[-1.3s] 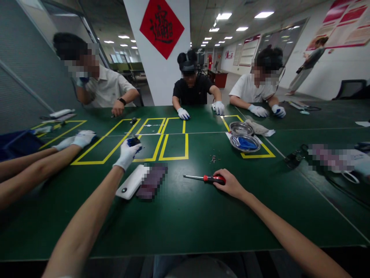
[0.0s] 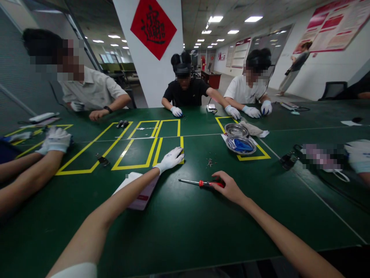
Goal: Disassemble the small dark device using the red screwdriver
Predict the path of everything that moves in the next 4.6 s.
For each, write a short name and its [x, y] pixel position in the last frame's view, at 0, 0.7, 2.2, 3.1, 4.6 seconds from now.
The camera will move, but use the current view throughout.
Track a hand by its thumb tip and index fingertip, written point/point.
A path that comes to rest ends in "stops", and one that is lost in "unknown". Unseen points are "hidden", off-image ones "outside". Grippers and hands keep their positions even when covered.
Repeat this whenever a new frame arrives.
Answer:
small dark device: [288, 161] [288, 162] [190, 167] [193, 165] [188, 165]
left hand: [183, 156]/[183, 150] [195, 185]/[197, 173] [193, 171]/[194, 165] [199, 168]/[196, 165] [194, 166]/[193, 163]
right hand: [215, 184]/[214, 176] [281, 167]/[288, 166] [212, 159]/[212, 159] [198, 163]/[197, 164] [206, 180]/[206, 174]

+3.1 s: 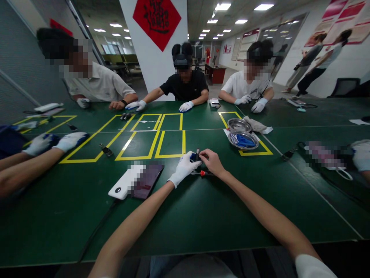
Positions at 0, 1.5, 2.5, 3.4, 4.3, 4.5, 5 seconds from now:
red and black screwdriver: [205, 173] [207, 174] [202, 183] stops
right hand: [200, 156]/[199, 157] [207, 173]/[207, 167] [212, 147]/[211, 147] [198, 154]/[196, 155] [200, 157]/[197, 157] stops

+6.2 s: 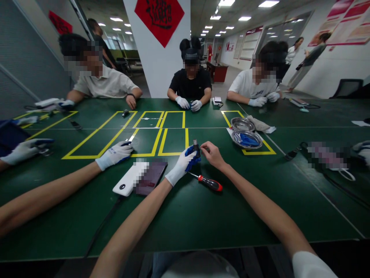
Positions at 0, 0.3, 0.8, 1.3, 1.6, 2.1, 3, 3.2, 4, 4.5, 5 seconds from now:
red and black screwdriver: [206, 181] [206, 181] [206, 181] [206, 181] [206, 181] [206, 181] [206, 181] [207, 180] [224, 158] [227, 157] [228, 159]
small dark device: [194, 151] [191, 152] [198, 156] [197, 158] [197, 157] [197, 156] [195, 155] [192, 153] [190, 157] [191, 159] [195, 162]
left hand: [197, 152]/[198, 148] [193, 150]/[192, 146] [201, 154]/[200, 152] [200, 154]/[199, 154] [201, 158]/[202, 154] [200, 158]/[200, 154] [200, 156]/[197, 151] [198, 155]/[195, 150] [193, 161]/[192, 152] [194, 163]/[192, 152] [196, 165]/[197, 157]
right hand: [202, 149]/[200, 149] [209, 150]/[207, 150] [216, 165]/[215, 163] [209, 164]/[209, 164] [206, 154]/[206, 156] [202, 155]/[200, 157] [208, 165]/[206, 163] [213, 188]/[211, 177] [228, 162]/[231, 154] [232, 161]/[237, 154] [232, 160]/[235, 155]

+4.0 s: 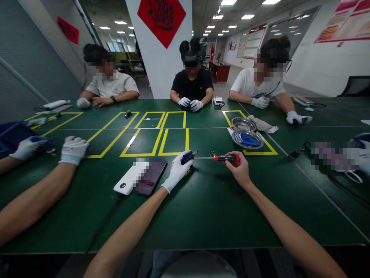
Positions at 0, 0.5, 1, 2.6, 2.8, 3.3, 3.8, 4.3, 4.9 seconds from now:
red and black screwdriver: [222, 158] [225, 157] [225, 160] [224, 162] [221, 164] [213, 175] [213, 175] [213, 175] [199, 187]
small dark device: [188, 157] [189, 159] [193, 162] hidden [111, 148] [114, 149] stops
small dark device: hidden hidden [300, 155] [300, 155] [300, 155] [300, 155] [295, 154] [208, 168] [200, 168]
left hand: [192, 161]/[190, 152] [192, 163]/[191, 152] [195, 165]/[196, 157] unknown
right hand: [226, 162]/[230, 154] [230, 161]/[235, 154] [230, 161]/[234, 155] [225, 163]/[230, 160] [222, 166]/[225, 163] [265, 155]/[271, 148] [285, 155]/[297, 154] [224, 169]/[225, 160] [203, 147]/[206, 141]

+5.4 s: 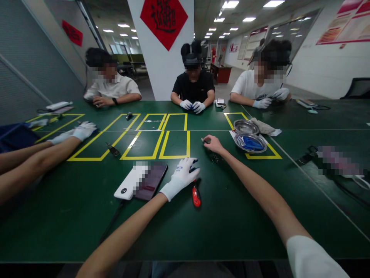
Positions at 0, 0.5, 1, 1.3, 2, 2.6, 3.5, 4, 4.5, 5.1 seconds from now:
small dark device: [203, 167] [204, 161] [204, 165] [203, 165] [193, 158] [198, 159] stops
small dark metal-tipped part: [206, 141] [212, 152] [211, 159] [210, 162] hidden hidden hidden hidden hidden hidden
left hand: [199, 169]/[198, 161] [208, 167]/[208, 159] [208, 172]/[208, 157] [207, 173]/[208, 161] [200, 162]/[196, 156] [206, 163]/[203, 157] stops
right hand: [205, 145]/[204, 142] [208, 157]/[211, 150] [209, 165]/[209, 159] [208, 164]/[210, 162] [214, 155]/[214, 155] [214, 153]/[214, 154] [205, 156]/[204, 158] [204, 158]/[203, 159] stops

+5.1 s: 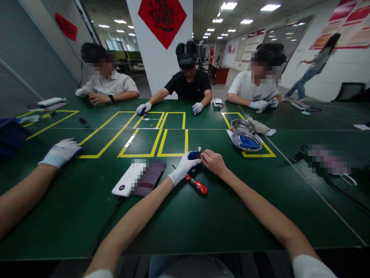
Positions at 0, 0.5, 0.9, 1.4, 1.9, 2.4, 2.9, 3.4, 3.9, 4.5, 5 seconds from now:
right hand: [203, 157]/[201, 157] [203, 157]/[201, 157] [203, 159]/[201, 158] [215, 152]/[215, 152] [214, 154]/[214, 155] [208, 150]/[207, 151] [204, 152]/[204, 153] [205, 155]/[204, 156] stops

